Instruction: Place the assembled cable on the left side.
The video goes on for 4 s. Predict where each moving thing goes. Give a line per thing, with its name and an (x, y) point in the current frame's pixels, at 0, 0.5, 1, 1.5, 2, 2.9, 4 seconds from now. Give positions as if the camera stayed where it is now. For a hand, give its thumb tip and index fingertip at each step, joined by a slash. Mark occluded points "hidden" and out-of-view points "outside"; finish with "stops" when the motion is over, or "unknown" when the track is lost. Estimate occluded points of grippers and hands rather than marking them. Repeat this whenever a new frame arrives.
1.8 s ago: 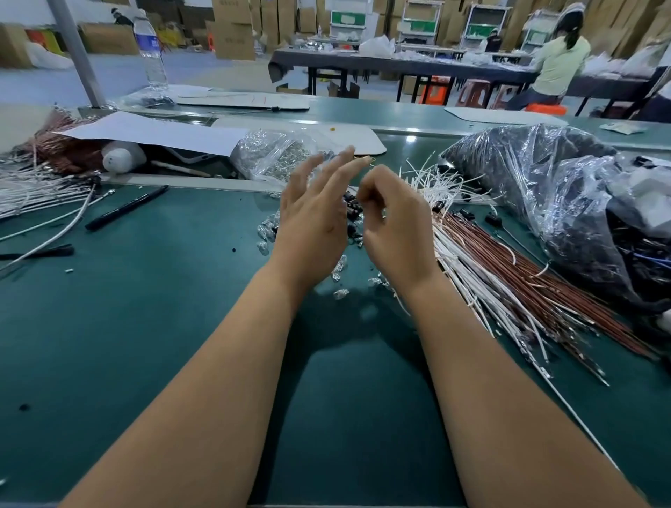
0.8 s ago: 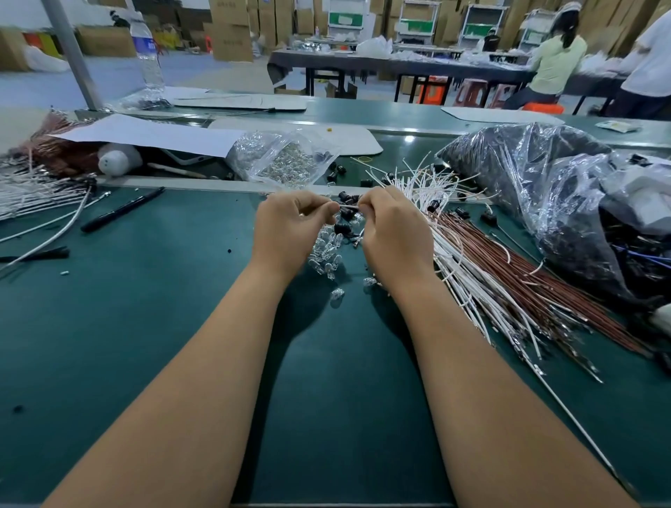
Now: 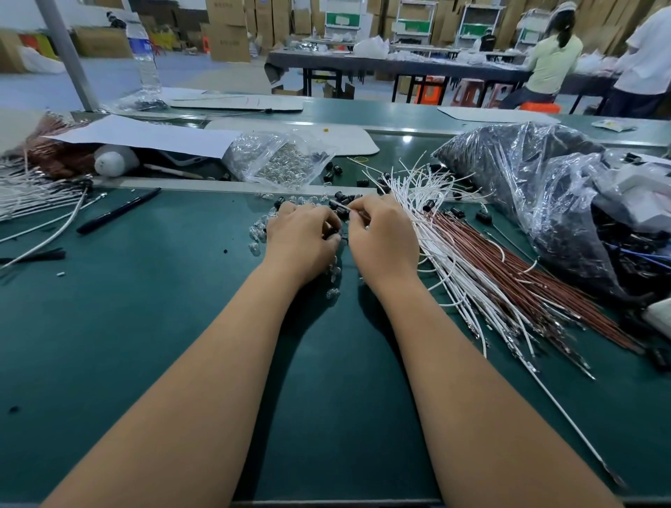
white cable: (432, 285) (431, 288) (430, 288) (432, 289) (426, 285) (422, 272) (215, 224)
black plastic socket: (329, 227) (304, 192) (321, 200) (327, 206) (334, 212) (345, 204) (335, 205)
left hand: (335, 230)/(337, 224) (301, 193)/(299, 185) (313, 205)/(313, 195) (320, 213)/(322, 202) (320, 216)/(325, 206) (265, 202)/(270, 163) (280, 198)/(291, 197)
right hand: (356, 208)/(350, 207) (361, 208)/(349, 198) (353, 208)/(343, 202) (352, 207)/(343, 201) (350, 210)/(339, 197) (352, 205)/(352, 199) (354, 212)/(342, 200)

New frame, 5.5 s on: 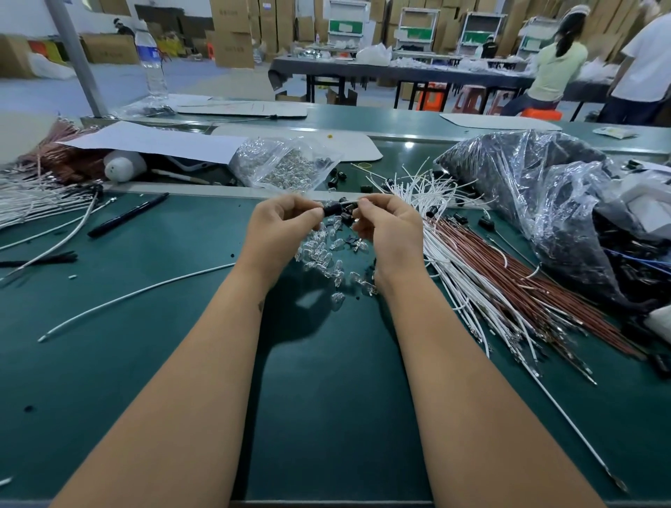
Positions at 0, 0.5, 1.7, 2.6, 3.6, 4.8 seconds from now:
white cable: (204, 271) (189, 278) (167, 297) (154, 328) (326, 218) (301, 207)
black plastic socket: (332, 209) (324, 202) (330, 207) (341, 209) (358, 224) (327, 207)
brown cable: hidden hidden hidden hidden (507, 288) (457, 234)
left hand: (317, 212)/(323, 212) (317, 207)/(317, 204) (321, 210)/(323, 207) (333, 210)/(332, 211) (349, 221)/(354, 221) (317, 206)/(321, 206)
right hand: (360, 206)/(357, 203) (351, 209)/(346, 202) (359, 203)/(356, 201) (356, 205)/(350, 204) (469, 209)/(458, 219) (387, 204)/(374, 199)

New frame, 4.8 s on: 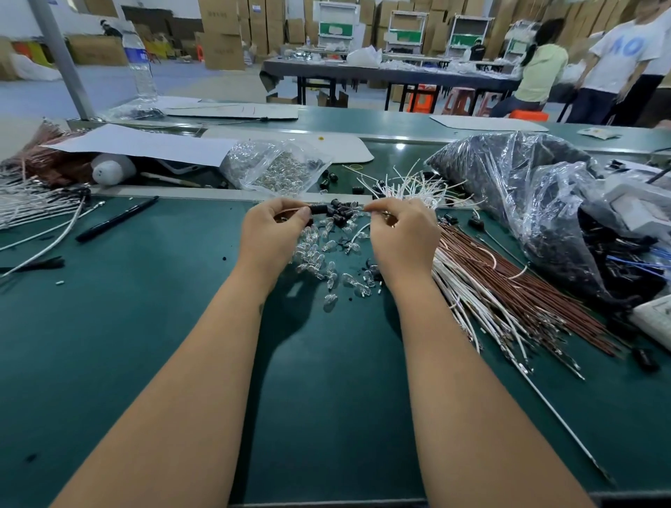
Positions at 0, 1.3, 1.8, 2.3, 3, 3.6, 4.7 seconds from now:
white cable: (291, 211) (307, 208) (171, 317) (171, 327) (176, 349) (307, 223) (296, 218)
black plastic socket: (318, 209) (336, 213) (354, 214) (342, 216) (327, 214) (333, 216) (320, 211)
brown cable: (446, 236) (420, 244) (304, 212) (299, 215) (232, 250) (235, 259) (230, 257)
left hand: (308, 209)/(311, 209) (324, 209)/(326, 211) (261, 207)/(259, 207) (292, 211)/(296, 209) (310, 215)/(312, 218) (322, 222)/(322, 224) (309, 217)/(312, 216)
right hand: (377, 206)/(364, 201) (353, 221)/(331, 197) (359, 213)/(355, 210) (346, 219)/(341, 213) (341, 213)/(340, 216) (349, 213)/(346, 211) (341, 214)/(337, 211)

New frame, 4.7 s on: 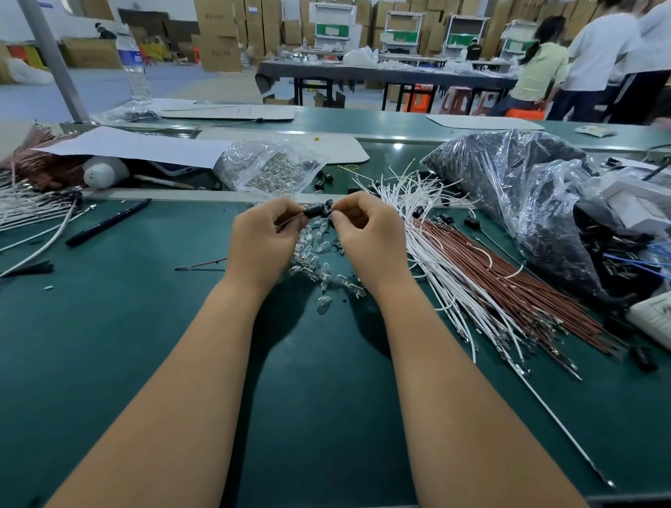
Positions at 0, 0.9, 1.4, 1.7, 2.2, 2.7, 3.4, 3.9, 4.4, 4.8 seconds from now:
white cable: (290, 219) (292, 224) (297, 219) (303, 219) (277, 210) (288, 220) (292, 226) (296, 222) (299, 227) (298, 214)
black plastic socket: (315, 212) (321, 210) (321, 209) (324, 212) (297, 207) (311, 218) (317, 221) (323, 220) (324, 222) (326, 208)
brown cable: (223, 259) (222, 273) (220, 278) (214, 285) (216, 253) (224, 254) (227, 254) (228, 251) (231, 253) (233, 244)
left hand: (303, 218)/(306, 217) (311, 217)/(311, 221) (310, 215)/(308, 213) (311, 221)/(317, 211) (280, 211)/(288, 207) (297, 221)/(307, 218) (305, 225)/(315, 225) (311, 222)/(314, 222) (311, 225)/(316, 229) (313, 212)/(318, 212)
right hand: (336, 213)/(331, 211) (341, 211)/(332, 205) (326, 215)/(329, 216) (328, 218)/(323, 205) (342, 242)/(319, 223) (341, 222)/(331, 219) (339, 209)/(332, 207) (335, 212)/(335, 215) (335, 214)/(335, 222) (335, 203)/(331, 208)

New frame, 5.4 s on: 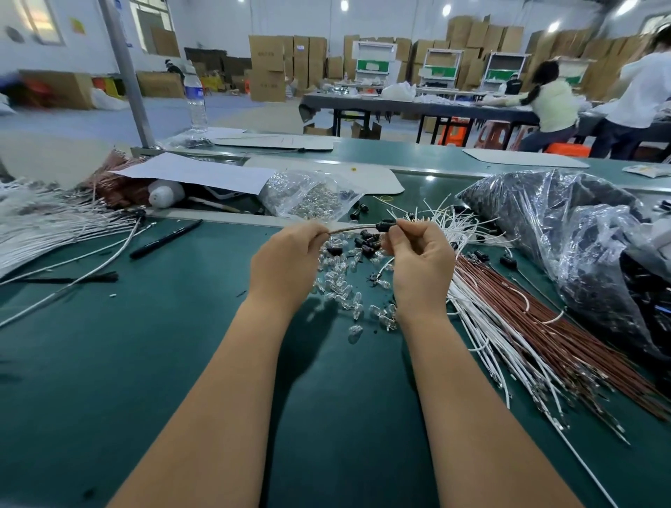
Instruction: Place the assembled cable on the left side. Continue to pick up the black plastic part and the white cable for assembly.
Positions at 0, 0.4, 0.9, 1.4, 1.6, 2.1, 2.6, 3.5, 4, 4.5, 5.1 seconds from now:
white cable: (335, 231) (281, 179) (98, 314) (123, 318) stops
black plastic socket: (385, 226) (328, 197) (204, 232) stops
brown cable: (250, 290) (271, 180) (86, 277) (120, 275) stops
white cable: hidden hidden hidden hidden hidden (481, 319) (482, 311) (502, 316) (537, 317) (534, 319) (540, 319)
black plastic socket: hidden hidden hidden hidden hidden hidden hidden hidden hidden (336, 261) (337, 236)
left hand: (320, 227)/(325, 231) (272, 177)/(274, 186) (157, 240)/(160, 244) (272, 215)/(280, 212) (334, 244)/(341, 234) (327, 248)/(345, 249) (331, 241)/(355, 214) (349, 226)/(354, 223) (353, 237)/(353, 241) (333, 255)/(341, 250) (330, 232)/(333, 227)
right hand: (390, 229)/(393, 226) (391, 236)/(389, 226) (388, 244)/(378, 235) (403, 256)/(390, 250) (421, 253)/(409, 241) (428, 271)/(435, 274) (447, 234)/(440, 236) (480, 244)/(477, 204) (393, 242)/(387, 240) (385, 247)/(380, 246) (375, 241)/(371, 237)

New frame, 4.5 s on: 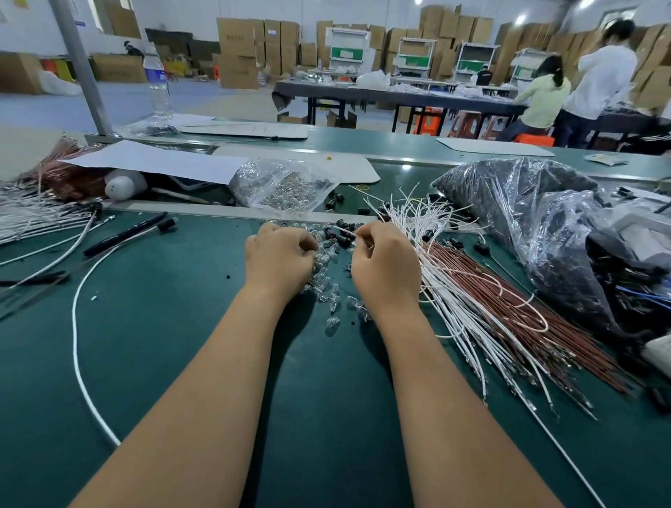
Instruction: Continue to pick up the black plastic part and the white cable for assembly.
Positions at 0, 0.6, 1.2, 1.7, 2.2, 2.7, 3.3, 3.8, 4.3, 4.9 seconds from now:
white cable: (508, 304) (514, 303) (513, 306) (514, 306) (509, 302) (499, 283) (420, 272) (289, 223) (215, 256) (192, 299)
black plastic socket: (311, 251) (312, 225) (322, 224) (328, 235) (328, 235) (320, 241) (347, 230) (352, 231) (339, 231) (336, 236)
left hand: (308, 246)/(317, 241) (304, 221)/(307, 216) (315, 222)/(314, 220) (322, 223)/(318, 226) (327, 218)/(319, 236) (326, 211)/(298, 252) (325, 221)/(338, 212) (246, 220)/(252, 214) (323, 230)/(339, 222) (311, 233)/(317, 228)
right hand: (362, 236)/(356, 235) (351, 230)/(347, 226) (349, 235)/(341, 230) (351, 235)/(340, 233) (355, 243)/(346, 217) (329, 244)/(324, 241) (350, 233)/(348, 230) (357, 233)/(358, 230) (342, 237)/(341, 234) (344, 238)/(340, 233)

